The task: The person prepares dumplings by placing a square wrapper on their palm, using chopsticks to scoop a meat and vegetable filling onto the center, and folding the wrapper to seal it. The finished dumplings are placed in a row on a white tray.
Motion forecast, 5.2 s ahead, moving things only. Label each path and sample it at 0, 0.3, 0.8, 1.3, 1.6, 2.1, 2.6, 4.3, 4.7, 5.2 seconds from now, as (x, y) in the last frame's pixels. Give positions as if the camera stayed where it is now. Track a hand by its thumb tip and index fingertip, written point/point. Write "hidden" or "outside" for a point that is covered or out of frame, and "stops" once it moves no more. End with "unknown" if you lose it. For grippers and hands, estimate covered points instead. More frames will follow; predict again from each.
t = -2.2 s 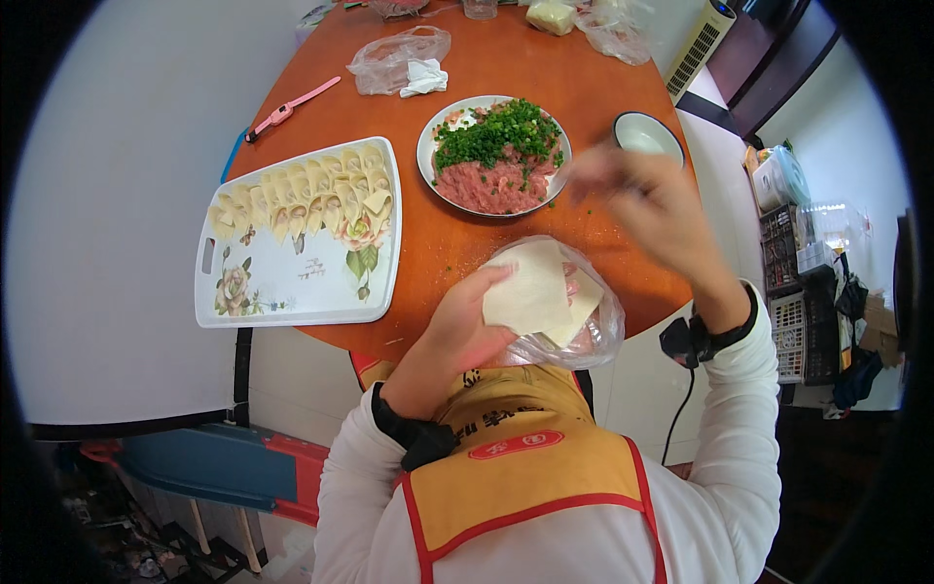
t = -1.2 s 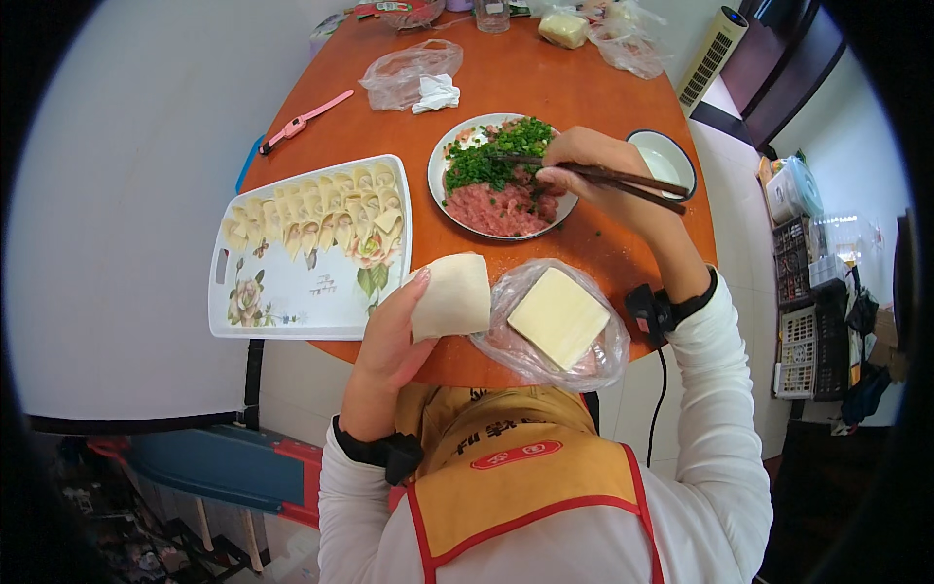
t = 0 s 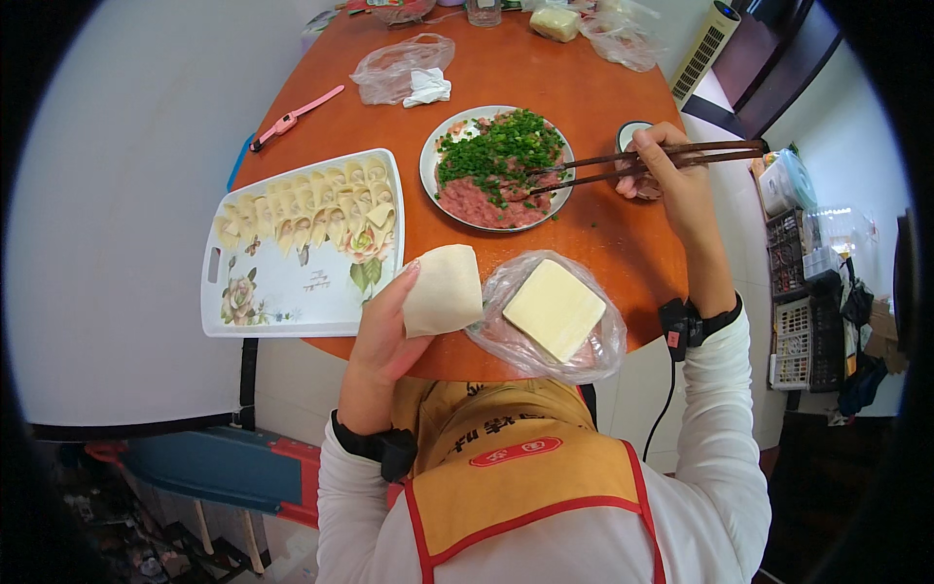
dark wooden chopsticks: (639, 164) (648, 169) (626, 164) (618, 172) (626, 167) (554, 289) (630, 232) (630, 208) (564, 302) (567, 286)
square dumpling wrapper: (442, 289) (440, 285) (442, 284) (447, 281) (446, 277) (463, 228) (429, 232) (452, 242) (451, 235) (461, 237)
left hand: (408, 264)/(445, 257) (402, 260)/(438, 249) (409, 261)/(444, 249) (413, 261)/(451, 245) (408, 256)/(452, 239) (420, 199)/(462, 179) (386, 215)/(422, 191) (411, 221)/(450, 199) (411, 212)/(449, 191) (420, 212)/(458, 189)
right hand: (641, 133)/(637, 150) (642, 139)/(641, 158) (623, 131)/(618, 149) (597, 148)/(597, 165) (625, 138)/(617, 154) (552, 310)/(553, 296) (636, 226)/(636, 224) (641, 195)/(628, 198) (560, 324)/(562, 308) (550, 309)/(560, 287)

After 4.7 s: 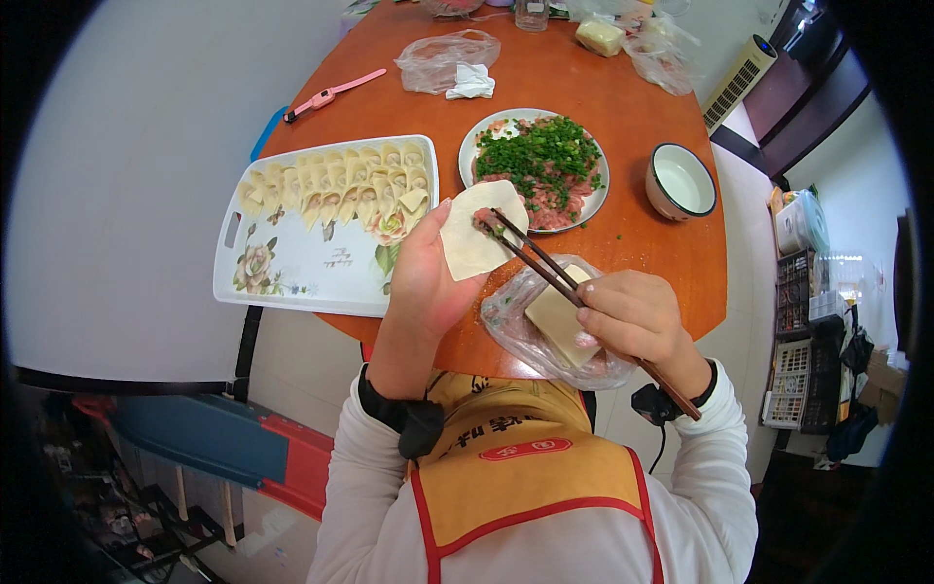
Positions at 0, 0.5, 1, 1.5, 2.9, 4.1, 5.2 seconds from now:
dark wooden chopsticks: (590, 307) (596, 291) (600, 306) (600, 288) (581, 238) (729, 167) (596, 125)
square dumpling wrapper: (483, 229) (493, 231) (493, 232) (492, 232) (536, 240) (558, 224) (513, 100)
right hand: (582, 328)/(588, 312) (577, 311)/(591, 290) (584, 337)/(601, 309) (578, 316)/(592, 298) (573, 246)/(562, 220) (735, 188)/(737, 182) (546, 172)/(561, 150)

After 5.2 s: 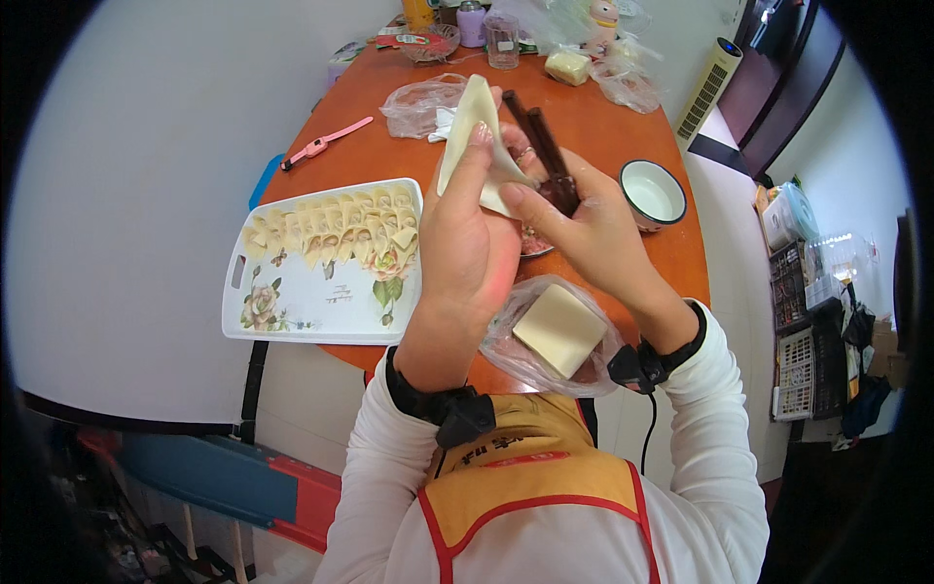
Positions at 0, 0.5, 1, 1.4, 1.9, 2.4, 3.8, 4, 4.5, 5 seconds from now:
dark wooden chopsticks: (549, 155) (565, 234) (565, 223) (546, 238) (615, 258) (619, 284) (615, 291) (619, 292) (620, 292) (595, 337)
square dumpling wrapper: (476, 143) (515, 210) (521, 210) (497, 226) (292, 250) (301, 248) (300, 252) (288, 243) (297, 251) (287, 253)
left hand: (474, 137)/(496, 104) (511, 197)/(522, 182) (530, 228)/(527, 188) (485, 240)/(477, 204) (286, 251)/(292, 234) (296, 252)/(300, 234) (295, 253)/(298, 237) (284, 243)/(288, 233) (291, 247)/(294, 237) (284, 248)/(283, 237)
right hand: (509, 201)/(523, 180) (550, 206)/(537, 187) (564, 225)/(556, 193) (540, 243)/(530, 214) (611, 264)/(599, 240) (614, 287)/(602, 266) (607, 295)/(600, 278) (609, 295)/(603, 277) (611, 299)/(604, 283) (582, 368)/(573, 340)

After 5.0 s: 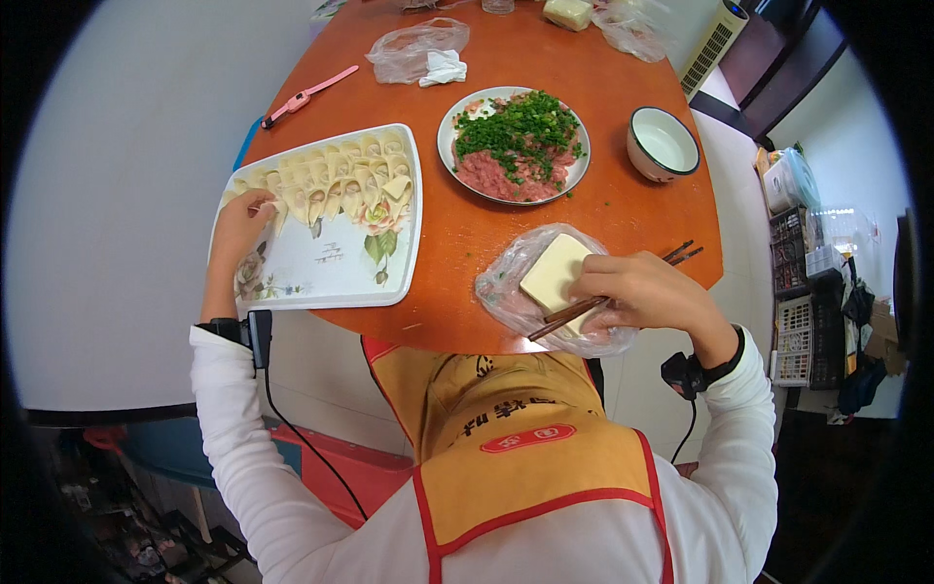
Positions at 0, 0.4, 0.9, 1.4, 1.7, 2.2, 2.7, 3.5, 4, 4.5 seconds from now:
dark wooden chopsticks: (610, 293) (612, 293) (624, 201) (688, 125) (656, 125) (650, 134) (661, 137) (662, 164) (614, 277) (639, 232)
square dumpling wrapper: (555, 272) (557, 272) (572, 238) (548, 251) (496, 251) (487, 215) (493, 222) (490, 209) (483, 202) (486, 197)
left hand: (269, 208)/(268, 196) (274, 196)/(279, 174) (507, 277)/(534, 268) (521, 232)/(553, 226) (478, 249)/(505, 223) (459, 213)/(491, 184) (466, 219)/(501, 191) (443, 183)/(499, 167) (436, 175)/(485, 156) (442, 176)/(489, 156)
right hand: (596, 327)/(586, 296) (594, 321)/(583, 298) (596, 221)/(600, 229) (639, 122)/(613, 123) (634, 95)/(623, 121) (615, 119)/(620, 136) (640, 115)/(641, 133) (664, 149)/(655, 158) (598, 303)/(606, 280) (644, 232)/(637, 227)

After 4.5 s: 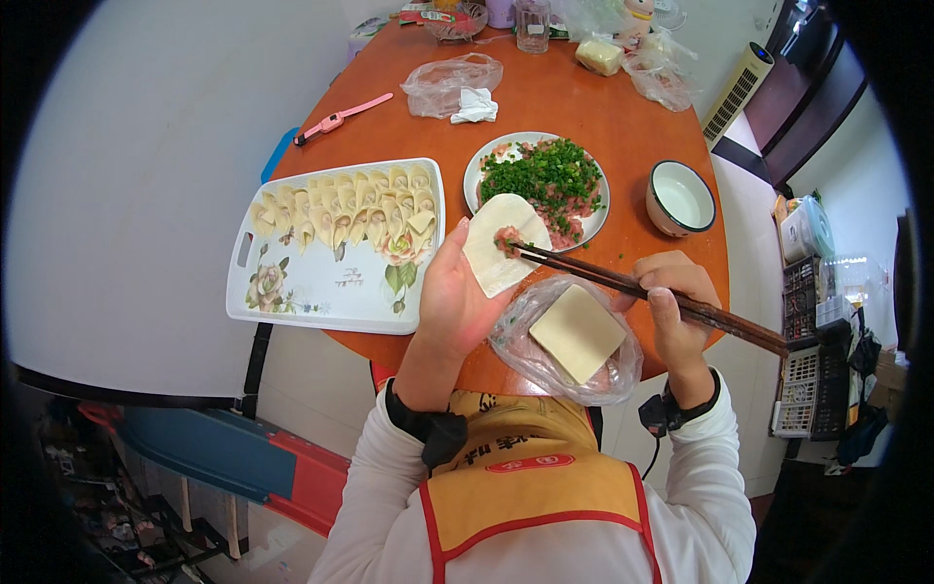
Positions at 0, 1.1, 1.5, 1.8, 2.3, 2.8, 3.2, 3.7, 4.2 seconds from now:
dark wooden chopsticks: (645, 291) (627, 216) (662, 208) (603, 202) (660, 222) (654, 246) (632, 279) (560, 276) (593, 249)
square dumpling wrapper: (505, 242) (478, 272) (479, 274) (468, 272) (471, 271) (460, 276) (501, 267) (536, 276) (584, 301)
left hand: (464, 220)/(511, 203) (438, 255)/(480, 233) (438, 255)/(480, 234) (429, 257)/(464, 230) (433, 258)/(468, 230) (423, 261)/(460, 236) (468, 241)/(518, 227) (551, 287)/(571, 260) (600, 287)/(617, 292)
right hand: (649, 292)/(643, 286) (628, 188)/(621, 203) (667, 176)/(660, 198) (589, 180)/(585, 189) (638, 207)/(634, 210) (626, 244)/(631, 238) (604, 279)/(585, 252) (571, 276)/(550, 255) (591, 268)/(597, 237)

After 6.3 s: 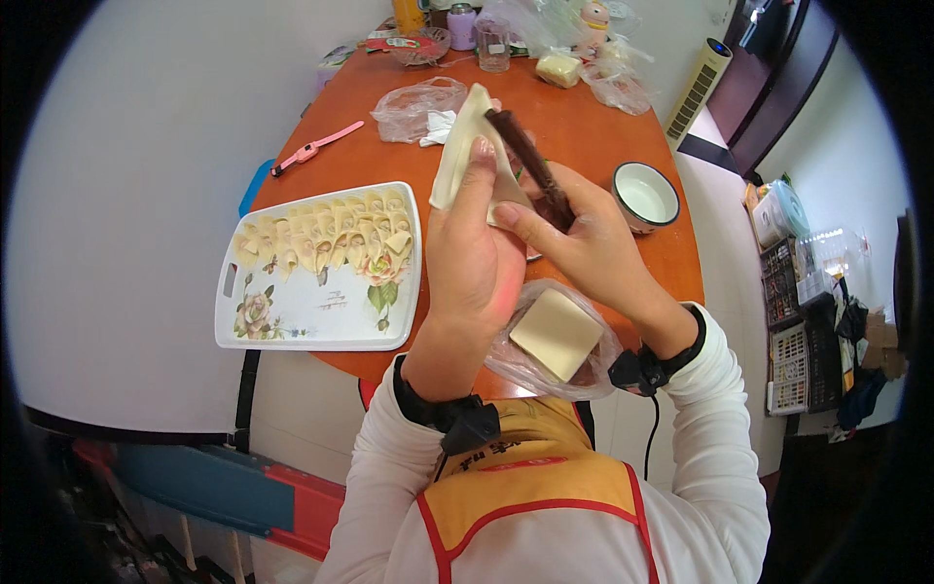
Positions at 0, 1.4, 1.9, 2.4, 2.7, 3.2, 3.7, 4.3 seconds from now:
dark wooden chopsticks: (534, 168) (518, 244) (545, 233) (626, 245) (629, 249) (627, 251) (621, 255) (627, 259)
square dumpling wrapper: (471, 150) (461, 237) (256, 259) (231, 258) (238, 264) (245, 264) (230, 256) (230, 256)
left hand: (478, 152)/(493, 119) (491, 256)/(471, 209) (266, 259)/(268, 240) (230, 256)/(233, 246) (234, 260)/(240, 253) (241, 257)/(245, 250) (284, 270)/(275, 251) (280, 251)/(284, 245)
right hand: (510, 219)/(522, 195) (529, 240)/(526, 228) (551, 238)/(542, 219) (620, 252)/(615, 240) (627, 259)/(623, 249) (625, 262)/(622, 253) (624, 267)/(619, 257) (628, 272)/(625, 264)

